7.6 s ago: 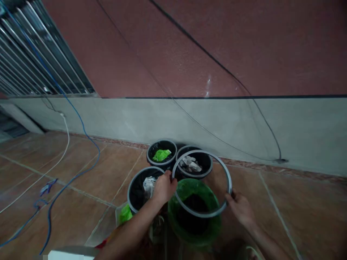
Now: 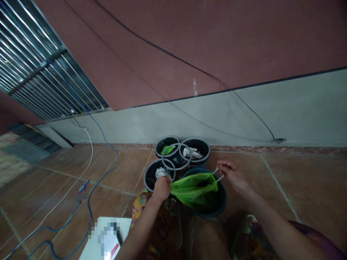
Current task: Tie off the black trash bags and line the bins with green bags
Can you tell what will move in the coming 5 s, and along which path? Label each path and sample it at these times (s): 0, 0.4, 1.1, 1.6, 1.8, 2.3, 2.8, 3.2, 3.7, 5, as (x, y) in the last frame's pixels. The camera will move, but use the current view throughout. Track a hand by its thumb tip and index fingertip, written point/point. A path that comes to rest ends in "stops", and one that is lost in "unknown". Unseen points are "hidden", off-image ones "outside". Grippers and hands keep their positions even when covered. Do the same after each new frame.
green drawstring trash bag: (196, 191) (199, 188) (200, 193) (200, 193) (200, 192) (204, 195) (199, 193) (201, 195) (201, 197) (203, 194)
left hand: (166, 187)/(171, 184) (171, 177)/(170, 175) (195, 168)/(193, 164) (186, 192)/(187, 174) (189, 192)/(191, 173) (200, 181)/(203, 187) (186, 174)/(188, 179) (202, 189)/(202, 194) (201, 181)/(201, 188) (192, 184)/(195, 187)
right hand: (216, 164)/(216, 163) (215, 161)/(214, 160) (194, 177)/(195, 181) (196, 173)/(198, 180) (197, 173)/(198, 178) (194, 174)/(192, 177) (214, 195)/(220, 195) (197, 183)/(201, 191) unknown

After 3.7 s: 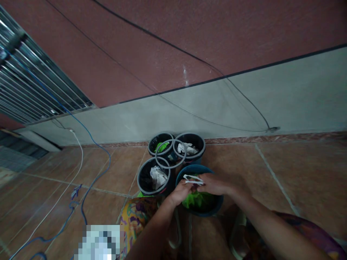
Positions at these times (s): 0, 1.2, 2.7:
left hand: (196, 181)/(197, 188) (188, 184)/(191, 187) (196, 183)/(195, 186)

